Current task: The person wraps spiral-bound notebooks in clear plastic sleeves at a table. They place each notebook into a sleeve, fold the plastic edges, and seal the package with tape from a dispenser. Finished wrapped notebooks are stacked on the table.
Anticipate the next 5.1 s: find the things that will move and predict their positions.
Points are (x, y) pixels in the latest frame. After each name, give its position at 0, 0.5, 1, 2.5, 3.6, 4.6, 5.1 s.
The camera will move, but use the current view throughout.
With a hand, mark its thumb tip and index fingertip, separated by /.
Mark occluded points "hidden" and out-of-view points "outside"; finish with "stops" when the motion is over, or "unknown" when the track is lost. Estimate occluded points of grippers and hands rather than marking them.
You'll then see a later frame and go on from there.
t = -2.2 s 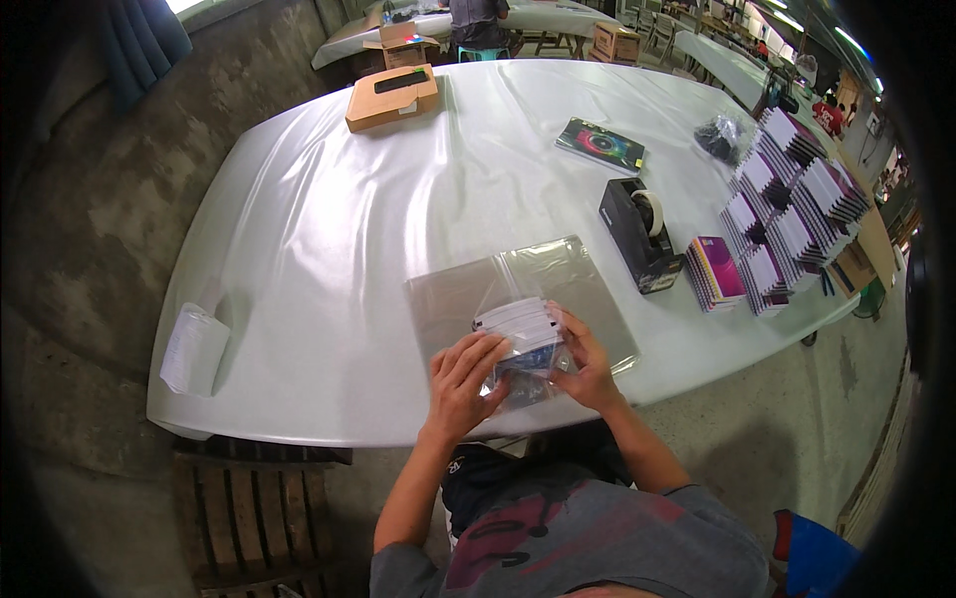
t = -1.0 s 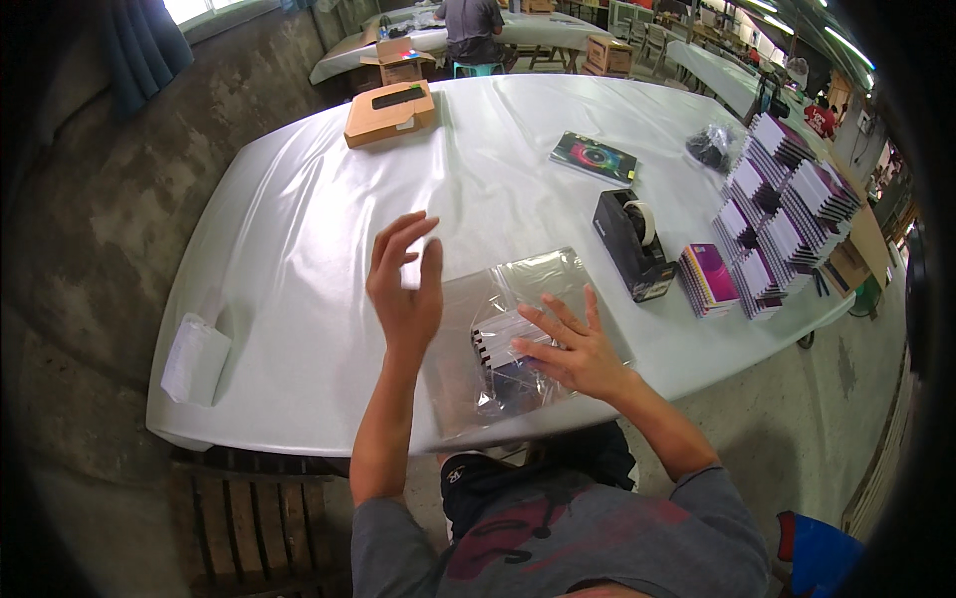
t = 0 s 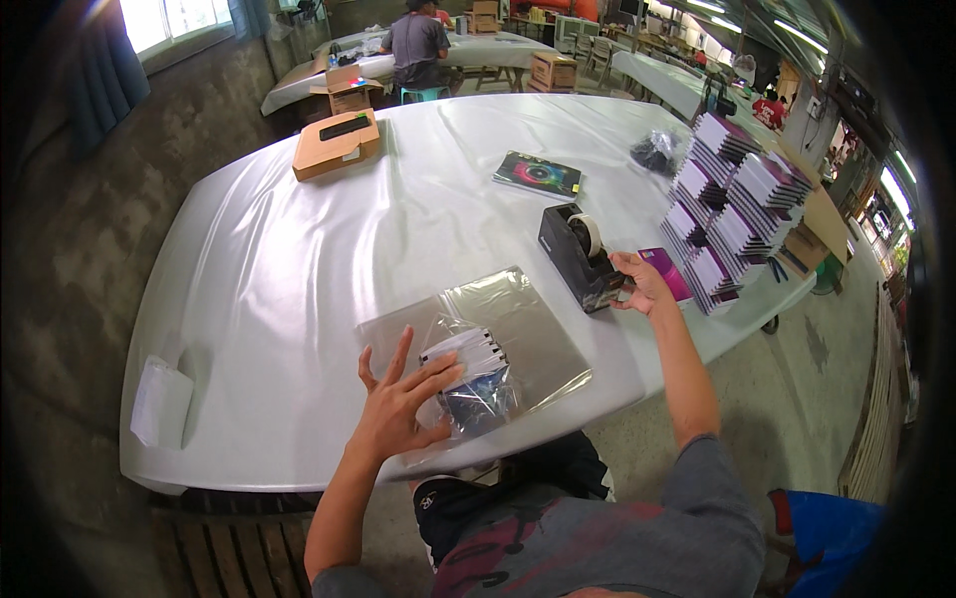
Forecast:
left hand: (446, 421)/(461, 371) (443, 421)/(464, 372) (440, 438)/(471, 381) (474, 380)/(432, 343) (435, 326)/(441, 309) (459, 384)/(416, 309) (462, 384)/(465, 368)
right hand: (613, 257)/(610, 264) (620, 286)/(622, 287) (511, 351)/(472, 284) (476, 366)/(473, 359) (464, 348)/(453, 340) (463, 348)/(460, 347) (594, 272)/(603, 253)

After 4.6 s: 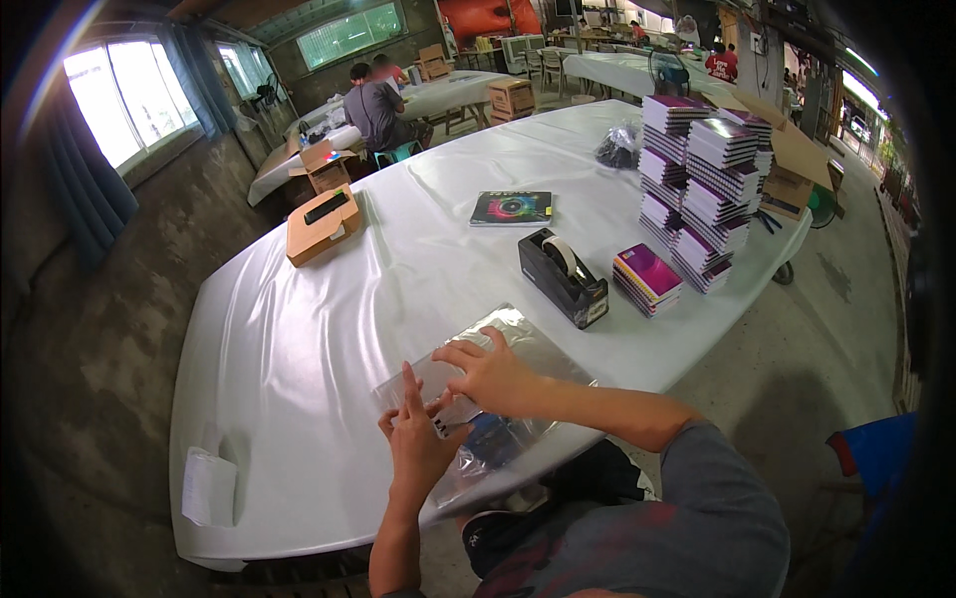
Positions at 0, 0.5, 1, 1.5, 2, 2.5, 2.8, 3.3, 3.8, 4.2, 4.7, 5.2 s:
plastic-wrapped bundle of spiral notebooks: (478, 425) (475, 417) (475, 417) (478, 416) (478, 418) (475, 414) (473, 415) (469, 411) (476, 410) (483, 409) (461, 418) (445, 426)
left hand: (466, 424)/(408, 367) (467, 424)/(467, 409) (466, 425)/(464, 410) (461, 426)/(461, 411) (461, 431)/(461, 413) (470, 430)/(471, 410) (472, 428)/(463, 406) (471, 427)/(455, 399) (472, 430)/(460, 398) (491, 429)/(462, 382) (454, 451)/(401, 396) (473, 451)/(441, 431)
right hand: (463, 391)/(459, 391) (574, 289)/(579, 268) (580, 276)/(583, 286) (585, 275)/(581, 280) (605, 309)/(611, 309) (604, 330)/(607, 335) (504, 384)/(507, 402) (475, 409)/(479, 426) (480, 421)/(485, 435) (488, 438)/(503, 443) (492, 447)/(477, 407) (489, 440)/(461, 409)

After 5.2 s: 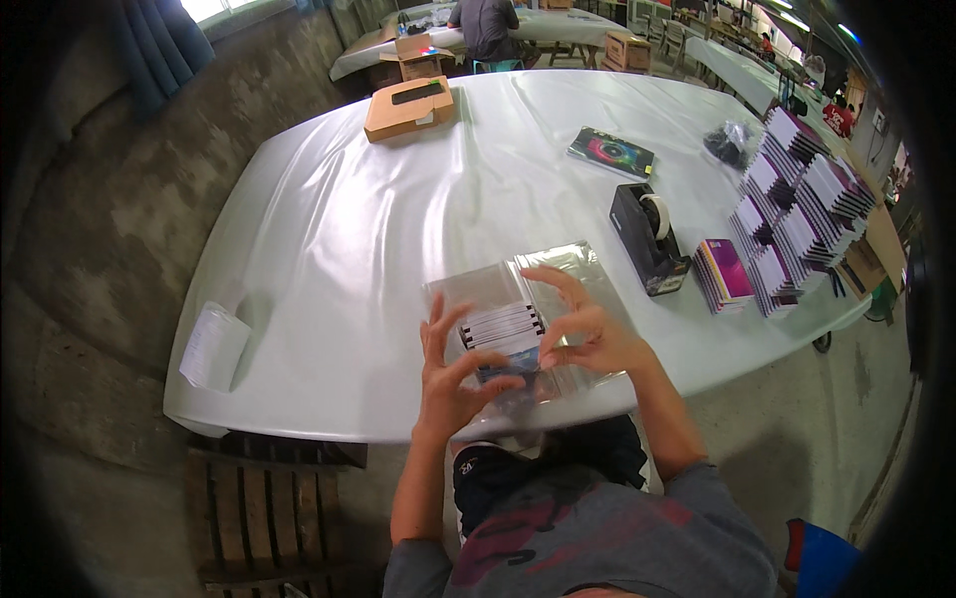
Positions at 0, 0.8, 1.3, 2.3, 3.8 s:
left hand: (521, 380)/(498, 347) (491, 408)/(468, 345) (499, 394)/(517, 340) (477, 405)/(509, 347) (465, 414)/(530, 350)
right hand: (543, 374)/(530, 331) (545, 382)/(520, 343) (560, 367)/(528, 344) (673, 247)/(682, 246) (514, 323)/(496, 260)

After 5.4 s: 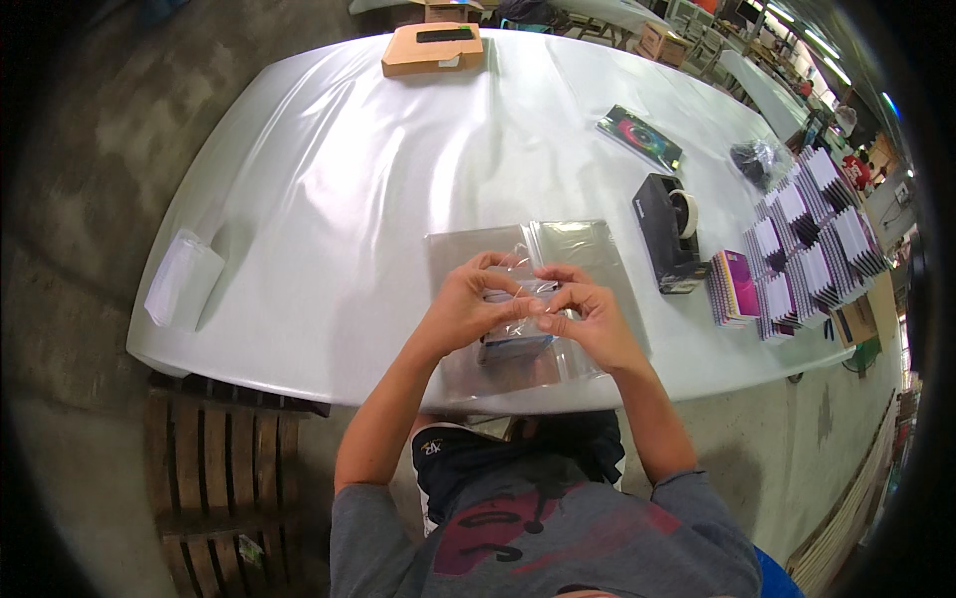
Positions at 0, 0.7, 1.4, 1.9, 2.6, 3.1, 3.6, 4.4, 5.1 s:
plastic-wrapped bundle of spiral notebooks: (517, 318) (571, 310) (755, 359) (689, 376) (732, 371) (702, 370) (654, 355) (635, 336) (585, 330)
left hand: (531, 315)/(527, 301) (515, 307)/(505, 293) (498, 292)/(484, 266) (498, 288)/(490, 291) (488, 290)/(485, 282) (486, 338)/(497, 282) (496, 341)/(515, 320) (495, 346)/(518, 319) (497, 347)/(520, 307)
right hand: (538, 326)/(546, 317) (512, 303)/(529, 223) (495, 269)/(481, 259) (506, 313)/(501, 290) (502, 299)/(509, 289) (520, 341)/(509, 338) (694, 255)/(692, 265) (690, 310)/(687, 309) (620, 280)/(590, 296)

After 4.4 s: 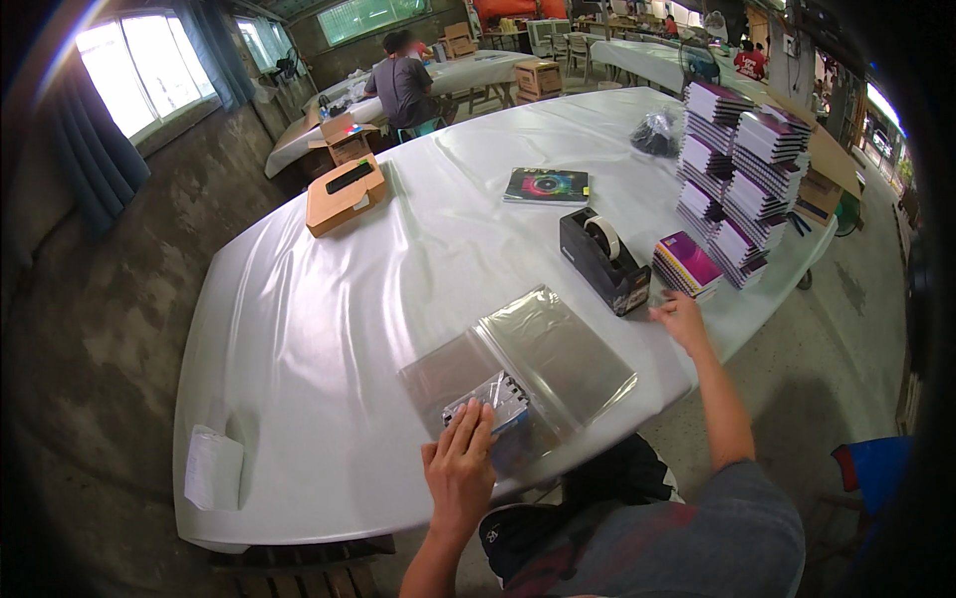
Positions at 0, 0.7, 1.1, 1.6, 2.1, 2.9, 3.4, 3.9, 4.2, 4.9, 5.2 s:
plastic-wrapped bundle of spiral notebooks: (493, 413) (491, 416) (485, 417) (489, 416) (508, 402) (451, 272) stops
unwrapped stack of small spiral notebooks: (686, 266) (686, 266) (686, 266) (686, 266) (686, 266) (686, 266) (686, 266) (686, 266) (686, 266) (683, 269) (667, 272)
left hand: (482, 439)/(488, 411) (483, 440)/(482, 401) (494, 440)/(457, 400) (491, 444)/(490, 409) (514, 441)/(485, 387) (471, 307)/(447, 273) (428, 415)/(394, 399) (418, 413)/(404, 389) (402, 411)/(388, 393) (650, 367)/(625, 311) (665, 262)/(658, 274)
right hand: (655, 310)/(652, 310) (533, 348)/(520, 371) (500, 407)/(497, 436) (500, 419)/(498, 445) (507, 444)/(524, 455) (608, 432)/(604, 411) (634, 323)/(639, 307) (616, 306)/(620, 291) (569, 325)/(563, 307) (705, 265)/(713, 252) (680, 263)/(685, 267)

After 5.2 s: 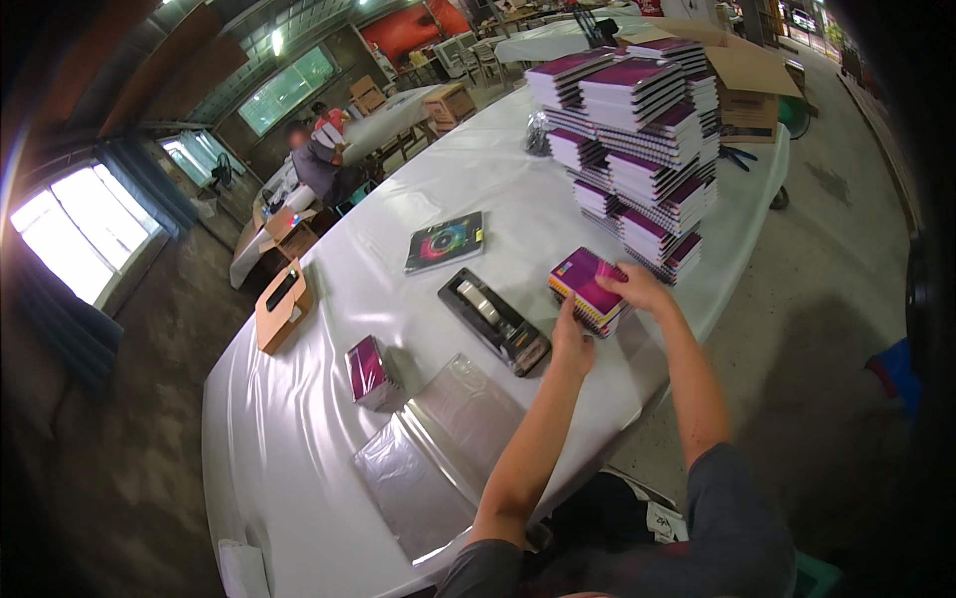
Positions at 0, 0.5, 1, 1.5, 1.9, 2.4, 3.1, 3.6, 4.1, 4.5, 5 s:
unwrapped stack of small spiral notebooks: (590, 290) (612, 347) (412, 468) (442, 452) (439, 460) (445, 461) (441, 449) (433, 457) (431, 457) (441, 450) (430, 453)
left hand: (573, 289)/(579, 296) (595, 349)/(598, 336) (347, 522)/(348, 452) (463, 462)/(417, 456) (462, 478)/(409, 452) (465, 469)/(416, 461) (457, 471)/(411, 448) (458, 471)/(418, 456) (462, 471)/(416, 455) (467, 468)/(427, 453) (457, 469)/(424, 453)
right hand: (595, 281)/(613, 274) (670, 359)/(683, 299) (425, 502)/(408, 442) (449, 484)/(438, 429) (454, 499)/(429, 409) (440, 496)/(431, 430) (449, 498)/(430, 403) (465, 498)/(426, 445) (451, 517)/(402, 456) (438, 492)/(429, 402) (437, 495)/(429, 424)

